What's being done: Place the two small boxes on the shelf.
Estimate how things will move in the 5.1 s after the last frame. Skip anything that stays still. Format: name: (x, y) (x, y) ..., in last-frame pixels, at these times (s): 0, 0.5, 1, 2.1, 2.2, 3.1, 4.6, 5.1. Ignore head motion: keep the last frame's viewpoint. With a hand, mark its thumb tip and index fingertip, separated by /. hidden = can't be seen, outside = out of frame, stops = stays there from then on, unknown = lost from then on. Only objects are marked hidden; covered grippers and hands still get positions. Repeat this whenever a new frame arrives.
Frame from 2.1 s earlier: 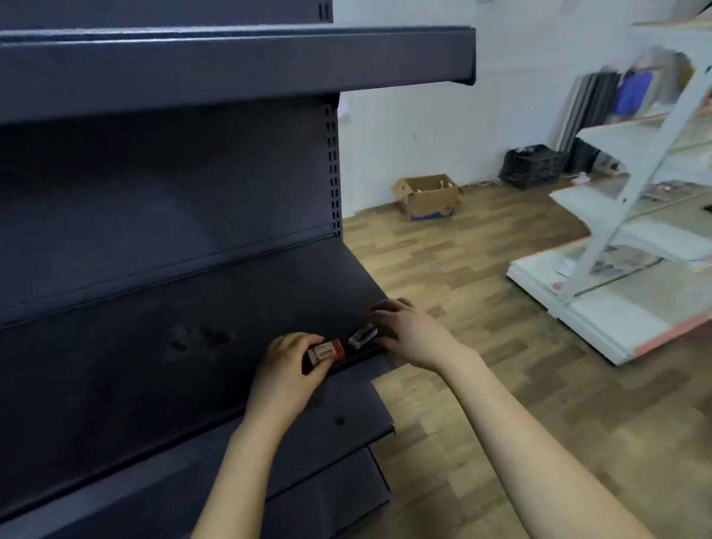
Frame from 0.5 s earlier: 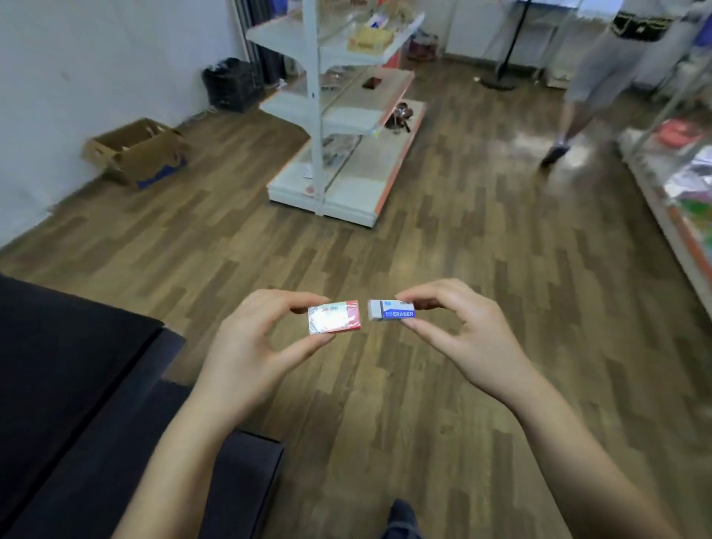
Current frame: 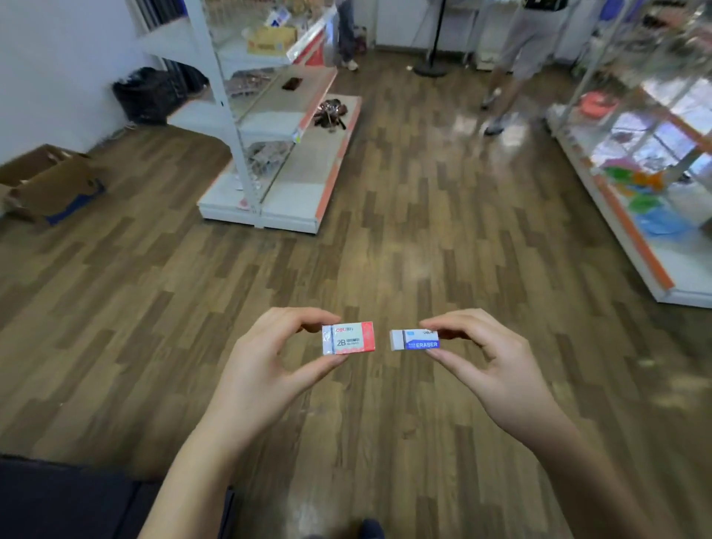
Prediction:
red and white 2B eraser: (348, 338) (397, 212) (403, 118) (393, 30) (390, 27) outside (297, 0) (291, 2)
blue and white eraser: (415, 339) (442, 222) (437, 135) (412, 41) (410, 37) (382, 8) outside (274, 6)
left hand: (344, 358)/(344, 321) (394, 224)/(393, 205) (400, 124)/(401, 114) (392, 36)/(394, 24) (389, 32)/(391, 22) (373, 3)/outside (300, 4)/outside (296, 6)/(289, 0)
right hand: (430, 347)/(419, 326) (450, 233)/(447, 211) (442, 144)/(439, 127) (416, 42)/(414, 37) (414, 38)/(411, 35) (386, 8)/(381, 6) outside (276, 4)/(270, 4)

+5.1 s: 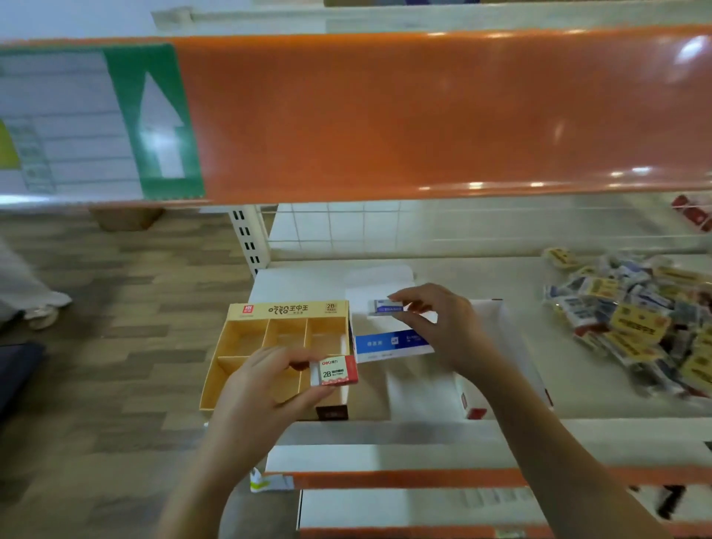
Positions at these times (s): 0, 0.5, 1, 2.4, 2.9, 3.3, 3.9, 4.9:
red and white 2B eraser: (335, 370) (322, 355) (321, 355) (317, 366) (311, 362) (311, 361) (308, 362) (346, 356)
blue and white eraser: (386, 307) (383, 330) (377, 368) (371, 401) (371, 402) (371, 409) stops
blue and white flip-lid box: (392, 336) (390, 345) (399, 355) (397, 376) stops
left hand: (329, 392)/(325, 360) (316, 378)/(314, 342) (316, 376)/(315, 342) (313, 388)/(310, 353) (309, 385)/(305, 352) (308, 382)/(306, 350) (304, 385)/(303, 351) (343, 372)/(347, 340)
right hand: (394, 307)/(389, 294) (392, 330)/(390, 317) (384, 371)/(381, 351) (376, 398)/(368, 384) (377, 396)/(366, 384) (380, 393)/(368, 386) (378, 389)/(373, 396) (420, 363)/(414, 369)

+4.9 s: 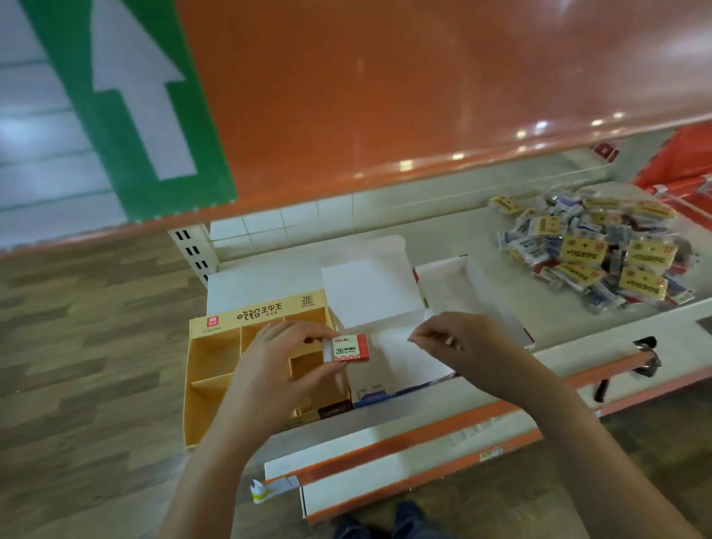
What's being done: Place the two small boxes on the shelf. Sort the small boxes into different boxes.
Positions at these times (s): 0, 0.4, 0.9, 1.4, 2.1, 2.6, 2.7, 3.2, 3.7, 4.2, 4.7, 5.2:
red and white 2B eraser: (347, 348) (429, 339) (519, 329) (509, 332) (507, 336) (507, 343) stops
yellow and white wrapped eraser pack: (643, 283) (643, 283) (643, 283) (643, 283) (643, 283) (643, 283) (643, 283) (643, 283) (643, 283) (636, 281) (634, 271) (665, 248)
yellow and white wrapped eraser pack: (578, 275) (578, 275) (578, 275) (578, 275) (578, 275) (578, 275) (578, 275) (578, 275) (578, 275) (583, 275) (591, 273) (637, 256)
left hand: (343, 364)/(339, 331) (430, 349)/(425, 323) (525, 336)/(506, 312) (516, 329)/(498, 307) (523, 332)/(499, 314) (505, 331)/(497, 327) (505, 329)/(499, 329) (517, 332)/(502, 331) (603, 278)/(588, 275) (574, 282)/(581, 259) (590, 277)/(584, 254) (630, 260)/(637, 259)
right hand: (414, 334)/(408, 341) (510, 319)/(499, 324) (546, 311)/(538, 316) (525, 315)/(518, 321) (518, 318)/(512, 319) (517, 319)/(508, 318) (517, 319)/(508, 319) (522, 312)/(518, 316) (629, 283)/(626, 279) (633, 298)/(634, 271) (645, 285)/(644, 269) (668, 246)/(670, 261)

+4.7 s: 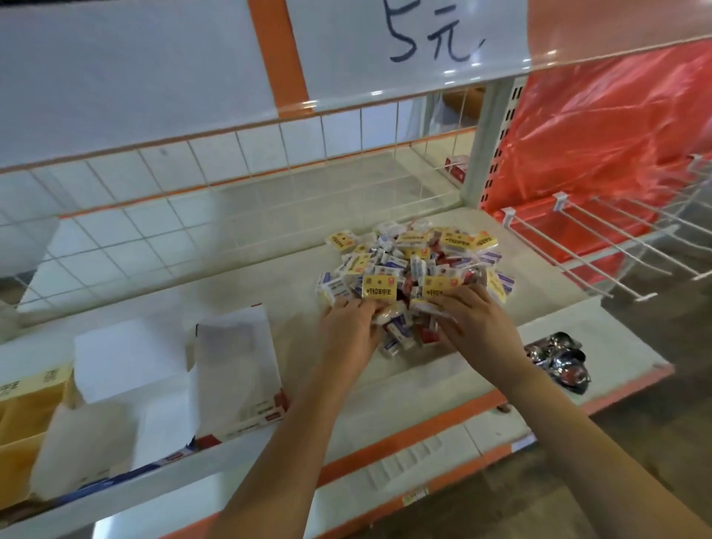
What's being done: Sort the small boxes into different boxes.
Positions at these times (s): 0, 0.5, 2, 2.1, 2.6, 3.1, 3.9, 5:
yellow and white wrapped eraser pack: (429, 309) (419, 288) (23, 416) (0, 420) outside (6, 422) (31, 417) hidden
yellow and white wrapped eraser pack: (386, 315) (372, 303) outside outside outside outside outside outside
left hand: (384, 319)/(383, 294) (371, 307)/(373, 306) outside outside outside outside outside outside
right hand: (440, 323)/(437, 306) (422, 287)/(430, 302) outside outside outside outside outside outside/(6, 432)

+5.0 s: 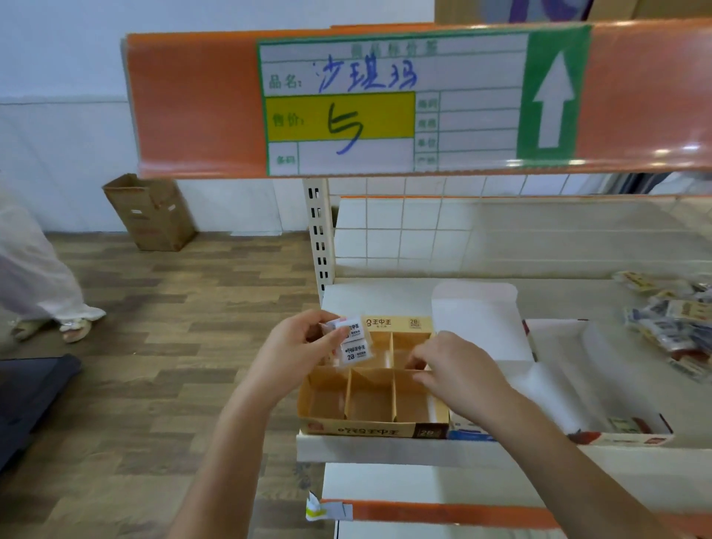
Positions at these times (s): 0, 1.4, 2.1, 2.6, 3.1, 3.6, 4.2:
yellow and white wrapped eraser pack: (349, 341) (376, 353) stops
left hand: (345, 326)/(348, 324) (379, 332)/(381, 322) (392, 331)/(380, 331) (526, 313)/(511, 300) outside outside outside
right hand: (403, 366)/(398, 359) (408, 355)/(402, 357) (413, 358)/(410, 361) (559, 324)/(550, 292) outside outside outside

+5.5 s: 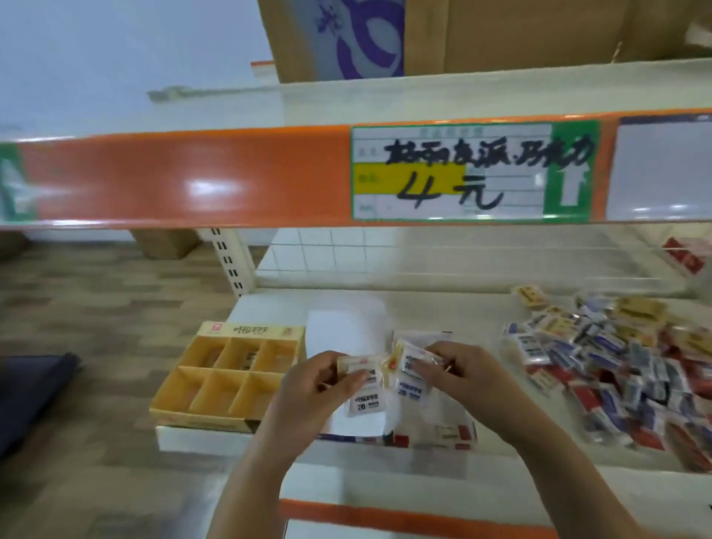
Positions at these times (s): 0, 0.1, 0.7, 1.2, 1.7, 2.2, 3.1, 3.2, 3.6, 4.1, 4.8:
yellow and white wrapped eraser pack: (413, 369) (370, 372) (204, 370) (204, 380) (205, 396) (221, 400) (228, 402) stops
yellow and white wrapped eraser pack: (363, 385) (326, 388) (161, 394) (133, 387) (146, 378) (153, 380) (185, 395) (189, 394) stops
left hand: (364, 373)/(366, 375) (324, 378)/(326, 378) (156, 388)/(160, 385) (128, 380)/(133, 378) (146, 371)/(148, 369) (153, 373)/(154, 361) (189, 375)/(197, 366) (192, 371)/(202, 364) (195, 369)/(207, 372) (214, 333)/(222, 329) (455, 320)/(456, 296)
right hand: (413, 360)/(419, 381) (375, 361)/(378, 376) (216, 363)/(215, 359) (210, 372)/(214, 364) (206, 380)/(206, 370) (220, 398)/(222, 392) (233, 367)/(231, 366) (230, 365)/(229, 362) (228, 362)/(228, 362) (250, 345)/(252, 334) (507, 345)/(515, 314)

